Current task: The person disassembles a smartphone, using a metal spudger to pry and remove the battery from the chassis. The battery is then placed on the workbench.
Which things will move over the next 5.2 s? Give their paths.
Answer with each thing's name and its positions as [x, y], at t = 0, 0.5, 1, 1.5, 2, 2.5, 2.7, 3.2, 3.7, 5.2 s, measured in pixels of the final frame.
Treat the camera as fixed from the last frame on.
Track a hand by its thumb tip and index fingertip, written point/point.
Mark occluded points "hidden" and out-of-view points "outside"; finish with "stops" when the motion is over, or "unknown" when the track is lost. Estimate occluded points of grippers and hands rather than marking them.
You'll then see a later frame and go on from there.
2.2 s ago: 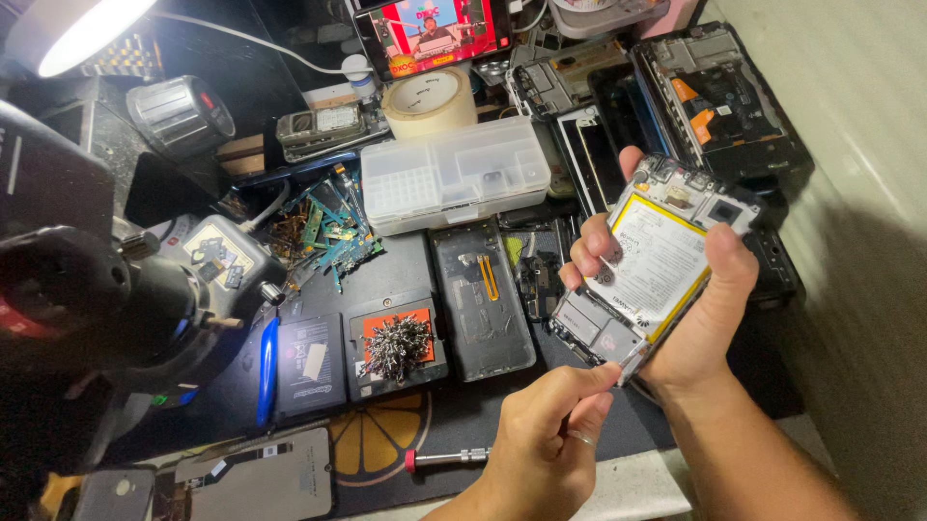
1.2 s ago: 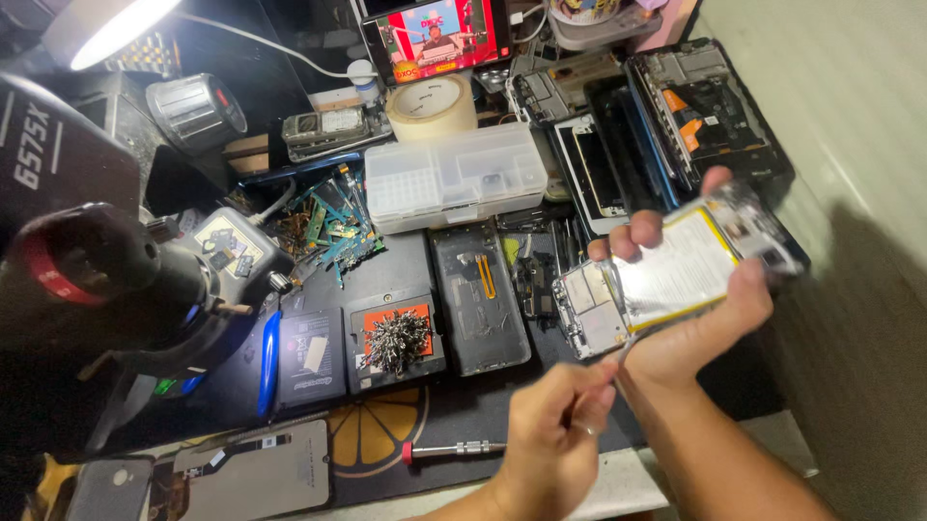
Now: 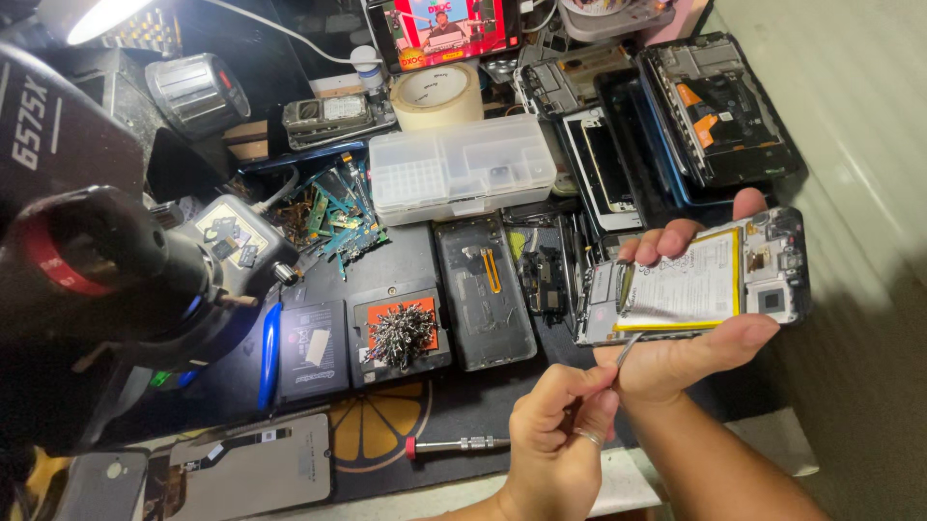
opened smartphone chassis with yellow-edged battery: [691, 281] [666, 269] [663, 277] [672, 279] [633, 274] [630, 282] [639, 288] [643, 289] [625, 286] [605, 303]
metal spudger: [624, 353] [619, 344] [622, 352] [624, 354] [602, 342] [592, 345] [608, 350] [619, 350] [620, 355] [615, 369]
left hand: [615, 397]/[613, 386] [597, 389]/[605, 371] [608, 396]/[612, 381] [611, 394]/[612, 377] [583, 385]/[590, 369] [568, 384]/[577, 368] [586, 386]/[594, 373] [609, 385]/[610, 379] [589, 393]/[601, 385] [611, 403]/[607, 393]
right hand: [774, 344]/[732, 210] [786, 302]/[674, 190] [758, 313]/[678, 195] [760, 327]/[700, 203] [731, 311]/[638, 193] [733, 281]/[702, 173] [693, 283]/[701, 222] [701, 287]/[740, 232] [772, 306]/[685, 229] [710, 336]/[689, 265]

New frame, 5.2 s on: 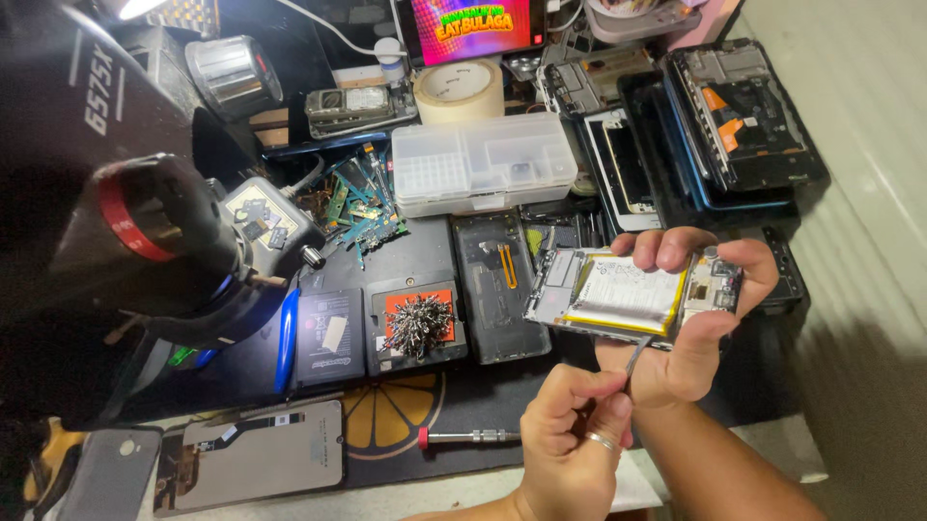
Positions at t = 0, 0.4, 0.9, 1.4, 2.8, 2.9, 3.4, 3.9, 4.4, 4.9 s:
opened smartphone chassis with yellow-edged battery: [632, 294] [649, 292] [644, 294] [665, 301] [685, 289] [688, 286] [674, 272] [707, 282] [706, 269] [683, 271]
metal spudger: [633, 363] [647, 359] [645, 360] [654, 360] [650, 346] [651, 349] [611, 340] [637, 344] [622, 336] [612, 334]
left hand: [628, 397]/[624, 387] [623, 391]/[626, 382] [633, 391]/[636, 385] [628, 389]/[637, 381] [638, 380]/[643, 374] [622, 374]/[628, 368] [602, 362]/[605, 354] [623, 370]/[628, 366] [608, 361]/[612, 356] [603, 352]/[606, 344]
right hand: [741, 329]/[718, 260] [784, 376]/[704, 246] [708, 317]/[725, 288] [744, 338]/[753, 284] [711, 295]/[777, 233] [758, 285]/[778, 217] [771, 307]/[748, 198] [773, 308]/[767, 205] [784, 286]/[767, 202] [824, 319]/[713, 191]

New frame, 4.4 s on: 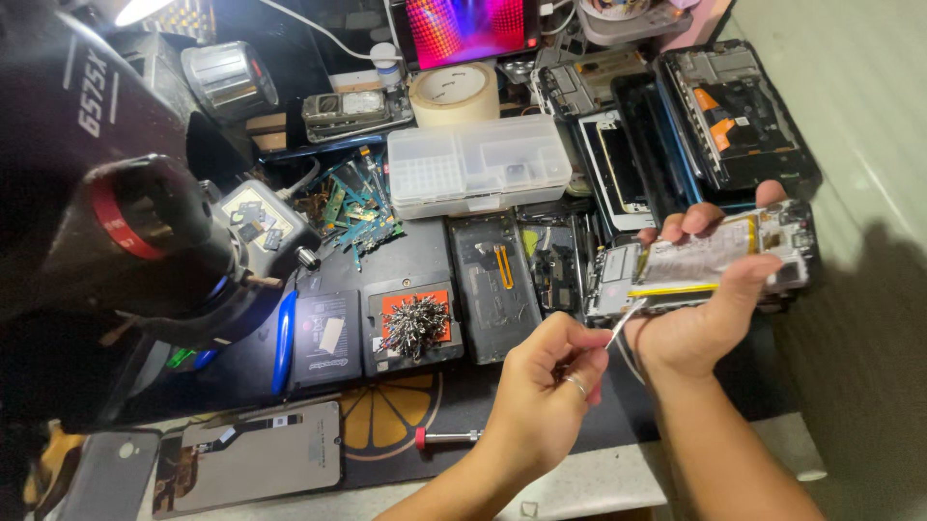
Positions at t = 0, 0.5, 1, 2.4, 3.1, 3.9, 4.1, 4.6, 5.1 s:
opened smartphone chassis with yellow-edged battery: [700, 262] [676, 263] [701, 270] [692, 308] [669, 290] [652, 317] [660, 293] [618, 283] [590, 291]
metal spudger: [617, 330] [607, 328] [620, 350] [611, 359] [627, 351] [608, 368] [625, 358] [607, 353] [626, 376]
left hand: [603, 355]/[607, 350] [598, 346]/[600, 338] [622, 371]/[610, 349] [603, 361]/[605, 403] [613, 355]/[603, 406] [597, 365]/[604, 415] [614, 356]/[607, 409] [618, 367]/[583, 313] [587, 360]/[573, 302]
right hand: [777, 278]/[761, 195] [815, 309]/[706, 184] [878, 333]/[731, 209] [804, 394]/[730, 242] [762, 378]/[700, 216] [694, 413]/[695, 252] [770, 355]/[705, 232] [725, 327]/[597, 212] [627, 337]/[591, 227]

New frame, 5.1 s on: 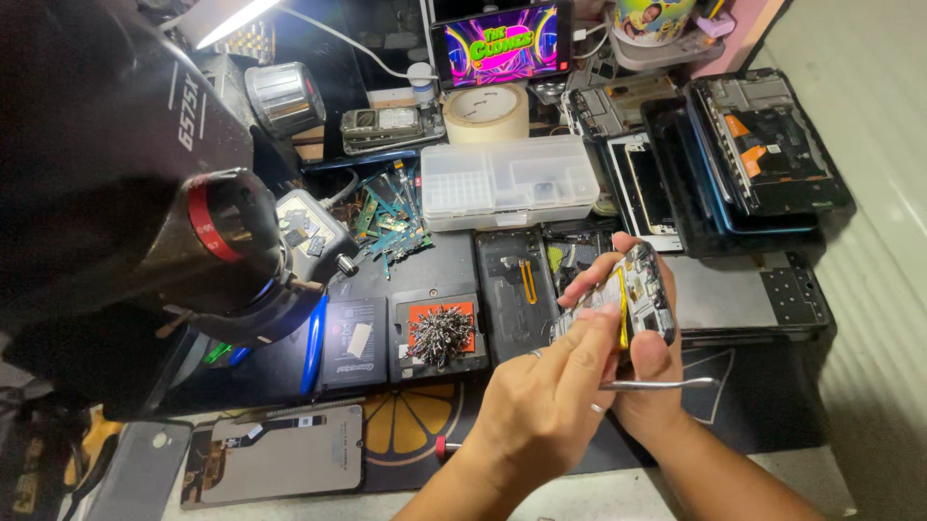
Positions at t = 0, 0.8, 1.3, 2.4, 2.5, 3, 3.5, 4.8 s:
opened smartphone chassis with yellow-edged battery: [618, 301] [620, 323] [604, 312] [681, 230] [678, 232] [655, 261] [639, 272] [662, 248]
metal spudger: [652, 385] [640, 433] [635, 419] [608, 325] [613, 327] [611, 351] [607, 354] [620, 344]
left hand: [612, 369]/[602, 311] [595, 370]/[591, 318] [570, 346]/[607, 320] [584, 352]/[587, 340] [587, 352]/[590, 340] [595, 369]/[592, 365] [594, 364]/[594, 353] [602, 357]/[599, 387]
right hand: [656, 344]/[619, 241] [694, 297]/[650, 236] [663, 274]/[590, 229] [781, 220]/[647, 186] [778, 218]/[639, 189] [722, 234]/[614, 247] [705, 255]/[603, 262] [722, 251]/[613, 241]

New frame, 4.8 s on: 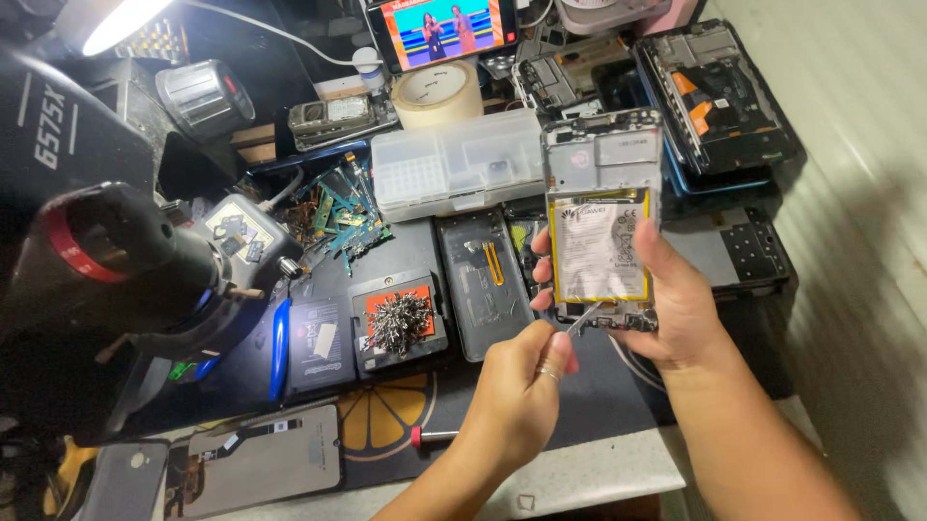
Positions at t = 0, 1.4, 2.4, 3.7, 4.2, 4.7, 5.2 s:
opened smartphone chassis with yellow-edged battery: [603, 223] [603, 230] [586, 228] [586, 233] [572, 242] [585, 236] [602, 243]
metal spudger: [579, 323] [575, 334] [566, 321] [591, 333] [581, 335] [585, 334] [597, 354]
left hand: [562, 338]/[563, 367] [557, 343]/[563, 347] [545, 333]/[536, 345] [579, 350]/[583, 391] [570, 352]/[571, 388] [577, 345]/[590, 377] [613, 365]/[605, 406]
right hand: [656, 220]/[558, 220] [693, 232]/[560, 215] [631, 208]/[558, 214] [624, 227]/[551, 224] [611, 236]/[537, 243] [626, 231]/[545, 225] [662, 219]/[558, 225]

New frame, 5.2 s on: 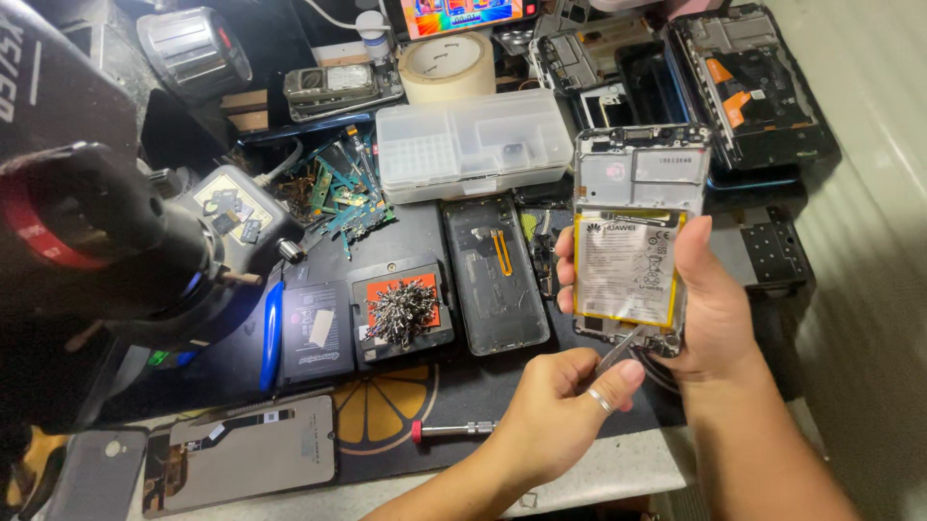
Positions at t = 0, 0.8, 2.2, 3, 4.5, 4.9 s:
opened smartphone chassis with yellow-edged battery: [634, 240] [664, 233] [731, 219] [725, 251] [711, 265] [706, 271]
metal spudger: [614, 355] [603, 342] [633, 338] [605, 328] [619, 345] [619, 347]
left hand: [632, 368]/[618, 409] [607, 348]/[584, 380] [615, 351]/[592, 411] [588, 342]/[592, 400] [602, 363]/[577, 419] [607, 362]/[590, 416]
right hand: [712, 219]/[583, 217] [770, 253]/[610, 191] [814, 310]/[677, 180] [735, 292]/[717, 156] [799, 301]/[679, 219] [796, 315]/[687, 227]

